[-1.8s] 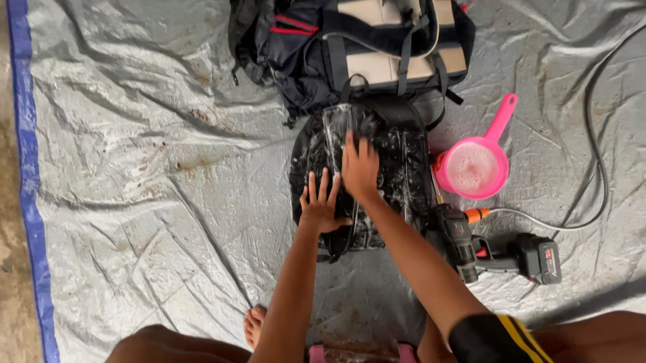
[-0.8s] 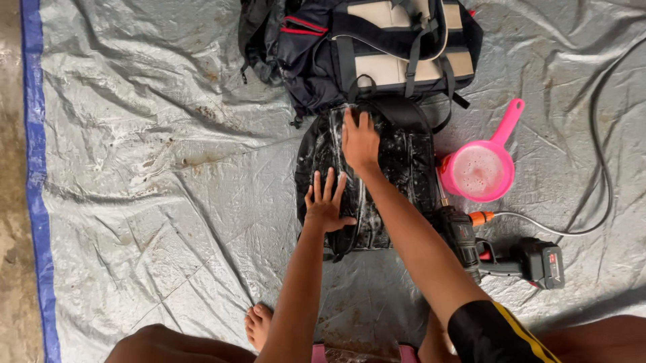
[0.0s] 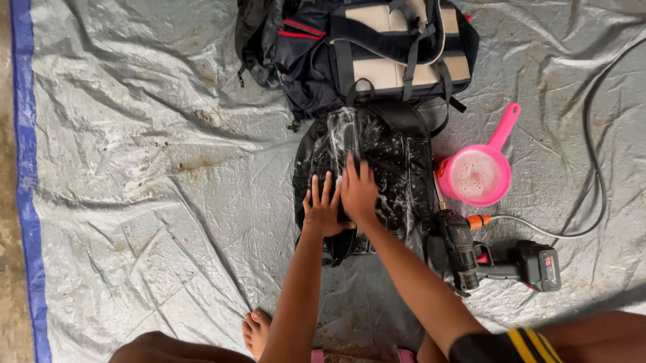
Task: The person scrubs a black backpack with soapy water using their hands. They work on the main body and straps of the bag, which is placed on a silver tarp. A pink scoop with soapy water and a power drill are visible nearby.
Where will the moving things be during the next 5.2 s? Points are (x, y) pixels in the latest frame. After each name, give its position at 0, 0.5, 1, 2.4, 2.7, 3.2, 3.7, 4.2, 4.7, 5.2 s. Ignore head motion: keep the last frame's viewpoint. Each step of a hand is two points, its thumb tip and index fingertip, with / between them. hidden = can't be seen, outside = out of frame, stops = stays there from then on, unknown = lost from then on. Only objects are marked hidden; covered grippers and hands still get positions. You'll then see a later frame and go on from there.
small dark scrub brush: (356, 168) (360, 128) (357, 113) (343, 127) (350, 165) (367, 199) (371, 171) (363, 146) (368, 168) (360, 188)
left hand: (353, 226)/(341, 181) (356, 224)/(343, 179) (357, 223)/(344, 177) (356, 223)/(343, 180) (356, 225)/(342, 181) (354, 222)/(345, 178) (343, 236)/(346, 182) (355, 207)/(344, 173) (348, 213)/(346, 175) (346, 212)/(345, 176)
right hand: (346, 170)/(350, 155) (348, 129)/(353, 114) (345, 113)/(348, 98) (334, 130)/(331, 119) (337, 167)/(336, 155) (352, 198)/(357, 190) (359, 173)/(369, 157) (349, 147)/(355, 133) (353, 167)/(359, 151) (346, 188)/(348, 174)

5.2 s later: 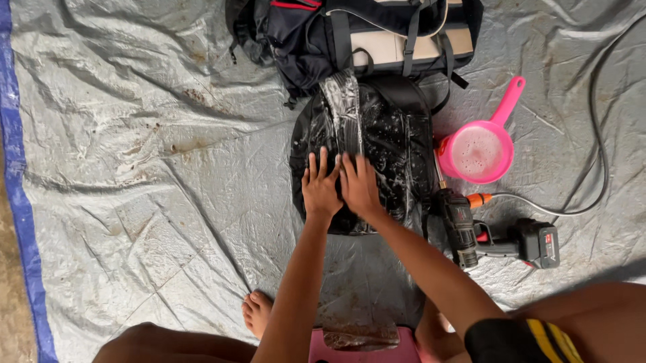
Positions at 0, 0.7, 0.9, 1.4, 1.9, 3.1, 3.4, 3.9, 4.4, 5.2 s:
small dark scrub brush: (355, 168) (352, 126) (353, 155) (355, 163) (356, 177) (381, 185) (359, 188) (373, 162) (370, 183) (363, 153)
right hand: (341, 168)/(343, 154) (336, 128)/(337, 113) (336, 158)/(335, 142) (337, 167)/(336, 150) (341, 182)/(334, 166) (381, 194)/(359, 187) (346, 185)/(341, 168) (359, 158)/(359, 140) (356, 181)/(359, 165) (346, 150)/(352, 136)

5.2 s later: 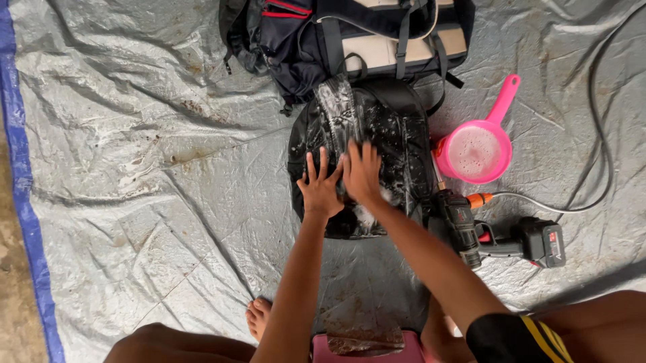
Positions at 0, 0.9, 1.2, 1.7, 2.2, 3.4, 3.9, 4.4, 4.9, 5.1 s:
small dark scrub brush: (360, 157) (351, 160) (377, 170) (385, 166) (386, 163) stops
left hand: (338, 197)/(344, 159) (338, 201)/(340, 161) (338, 201)/(343, 158) (350, 178)/(343, 180) (359, 138)/(334, 123) (343, 124)/(331, 111) (366, 132)/(368, 107) (340, 151)/(321, 169) (343, 157)/(328, 157) (349, 147)/(340, 122)
right hand: (343, 155)/(348, 141) (337, 159)/(340, 144) (361, 167)/(366, 153) (370, 167)/(380, 146) (372, 162)/(382, 143) (374, 162)/(386, 142) stops

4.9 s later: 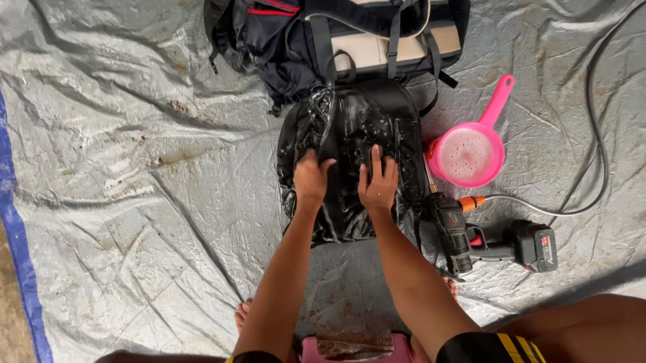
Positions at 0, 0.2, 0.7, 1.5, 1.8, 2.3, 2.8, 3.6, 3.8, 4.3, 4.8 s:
small dark scrub brush: (376, 164) (376, 163) (376, 163) (377, 159) (443, 137) (412, 151) (334, 193) (335, 157) (340, 185) (340, 158) (335, 156)
left hand: (332, 160)/(317, 159) (336, 150)/(326, 125) (317, 139)/(318, 136) (344, 202)/(321, 156) (343, 201)/(327, 172) (346, 217)/(316, 172) (323, 221)/(316, 174) (331, 222)/(316, 173) stops
right hand: (364, 165)/(375, 145) (364, 165)/(376, 144) (364, 164)/(375, 144) (366, 161)/(373, 140) (432, 141)/(457, 118) (402, 153)/(423, 135) (325, 195)/(327, 174) (324, 159)/(331, 142) (329, 184)/(333, 169) (326, 160)/(334, 143) (323, 160)/(329, 143)

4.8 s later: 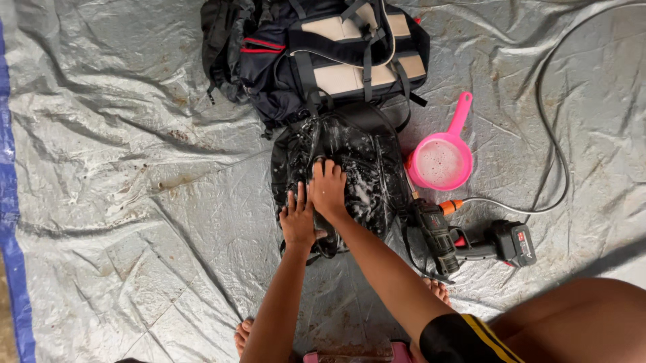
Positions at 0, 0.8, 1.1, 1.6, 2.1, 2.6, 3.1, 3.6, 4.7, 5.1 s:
small dark scrub brush: (325, 170) (327, 193) (328, 209) (330, 222) (327, 213) (323, 186) (321, 165) (325, 176) (328, 214) (322, 178)
left hand: (324, 233)/(309, 188) (318, 235)/(309, 185) (312, 222)/(307, 187) (310, 232)/(308, 188) (313, 233)/(307, 188) (320, 234)/(307, 187) (323, 234)/(307, 186) (322, 235)/(307, 186) (315, 234)/(306, 187) (322, 235)/(307, 186)
right hand: (314, 175)/(318, 159) (314, 195)/(318, 180) (315, 212)/(315, 196) (318, 227)/(319, 208) (314, 220)/(315, 199) (313, 185)/(316, 172) (311, 165)/(315, 154) (316, 178)/(319, 165) (318, 216)/(318, 200) (312, 178)/(316, 166)

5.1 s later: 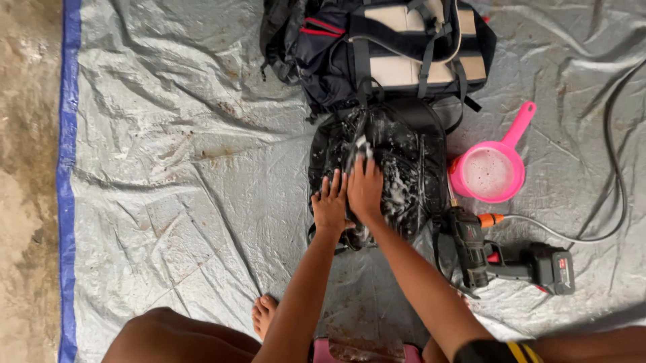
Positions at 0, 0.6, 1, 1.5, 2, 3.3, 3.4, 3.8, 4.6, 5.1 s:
small dark scrub brush: (363, 169) (364, 165) (360, 205) (361, 215) (363, 191) (363, 190) (366, 195) (364, 191) (364, 208) (364, 185)
left hand: (352, 226)/(345, 175) (351, 227)/(345, 174) (337, 215)/(344, 175) (342, 220)/(344, 175) (342, 223)/(344, 176) (353, 225)/(346, 178) (354, 225)/(347, 181) (353, 224)/(347, 173) (339, 218)/(346, 174) (345, 222)/(346, 173)
right hand: (353, 168)/(359, 156) (354, 163)/(360, 153) (347, 208)/(349, 189) (349, 218)/(351, 199) (353, 192)/(357, 178) (350, 191)/(349, 179) (352, 196)/(350, 187) (352, 189)/(353, 178) (352, 213)/(354, 195) (355, 185)/(356, 171)

